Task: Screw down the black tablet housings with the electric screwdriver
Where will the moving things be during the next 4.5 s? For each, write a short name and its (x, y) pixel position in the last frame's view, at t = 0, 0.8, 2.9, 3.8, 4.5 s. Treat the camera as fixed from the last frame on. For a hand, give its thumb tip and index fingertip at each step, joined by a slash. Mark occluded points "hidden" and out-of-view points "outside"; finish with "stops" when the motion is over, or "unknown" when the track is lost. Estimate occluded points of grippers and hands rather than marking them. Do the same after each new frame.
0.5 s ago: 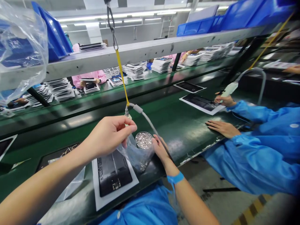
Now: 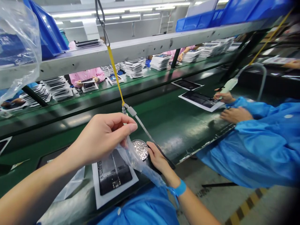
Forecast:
clear zip plastic bag: (140, 164) (148, 152) (167, 150) (166, 151) (161, 146)
left hand: (138, 128)/(133, 133) (125, 120)/(121, 125) (131, 132)/(131, 134) (130, 132)/(131, 134) (127, 133)/(128, 135)
right hand: (151, 150)/(147, 146) (175, 167)/(165, 159) (203, 156)/(210, 166) (205, 156)/(208, 166) (191, 145)/(195, 152)

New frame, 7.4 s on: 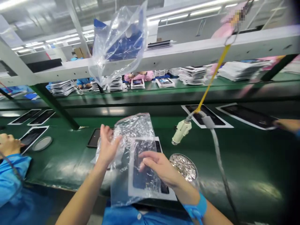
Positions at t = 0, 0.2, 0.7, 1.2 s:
clear zip plastic bag: (134, 159) (137, 169) (132, 150) (136, 136)
left hand: (123, 140)/(114, 127) (136, 177)/(136, 153) (129, 147)/(129, 149) (108, 141)/(111, 135)
right hand: (143, 158)/(139, 155) (139, 163)/(136, 166) (133, 157)/(131, 150) (138, 140)/(135, 140)

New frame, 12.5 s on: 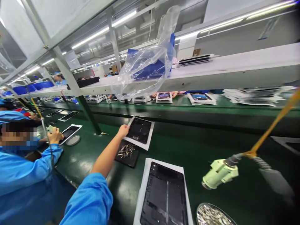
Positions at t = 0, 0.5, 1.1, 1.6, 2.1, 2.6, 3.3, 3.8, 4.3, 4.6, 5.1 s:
round dish of small metal parts: (216, 218) (216, 218) (216, 218) outside outside outside outside outside outside outside outside
black tablet housing on white sheet: (140, 131) (83, 160) (106, 157) (106, 157) hidden hidden hidden hidden hidden hidden hidden
left hand: (130, 127)/(128, 130) (74, 152)/(72, 153) (122, 156)/(122, 154) outside/(216, 205) outside/(269, 224) outside outside outside outside outside outside

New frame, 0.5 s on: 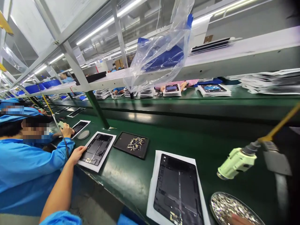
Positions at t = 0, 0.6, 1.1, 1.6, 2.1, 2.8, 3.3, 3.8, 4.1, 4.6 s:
round dish of small metal parts: (234, 211) (234, 211) (236, 216) outside outside outside outside outside outside outside
black tablet housing on white sheet: (97, 151) (123, 145) (123, 145) hidden hidden hidden hidden hidden hidden hidden
left hand: (87, 144)/(85, 144) (134, 147)/(133, 146) outside/(234, 195) outside/(296, 216) outside outside outside outside outside outside

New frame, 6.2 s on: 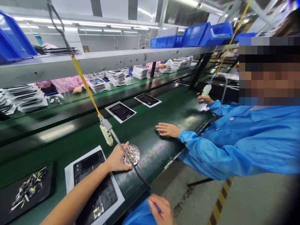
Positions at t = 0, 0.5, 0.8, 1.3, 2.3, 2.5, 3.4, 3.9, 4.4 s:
round dish of small metal parts: (131, 155) (122, 160) (120, 160) (125, 159) (125, 159) (125, 159) (123, 158) (124, 157) (125, 159)
left hand: (130, 168)/(130, 142) (119, 168)/(119, 148) (95, 172)/(97, 161) (76, 161)/(79, 160) (82, 160)/(82, 162) (82, 160)/(82, 163) (89, 156)/(88, 160) (90, 156)/(90, 159) (89, 155)/(90, 158)
right hand: (150, 202)/(148, 207) (121, 175)/(124, 161) (117, 179)/(122, 151) (124, 174)/(126, 153) (125, 178)/(125, 153) (124, 178)/(125, 152) (124, 171)/(124, 152) (125, 171)/(126, 152) (128, 172)/(126, 156)

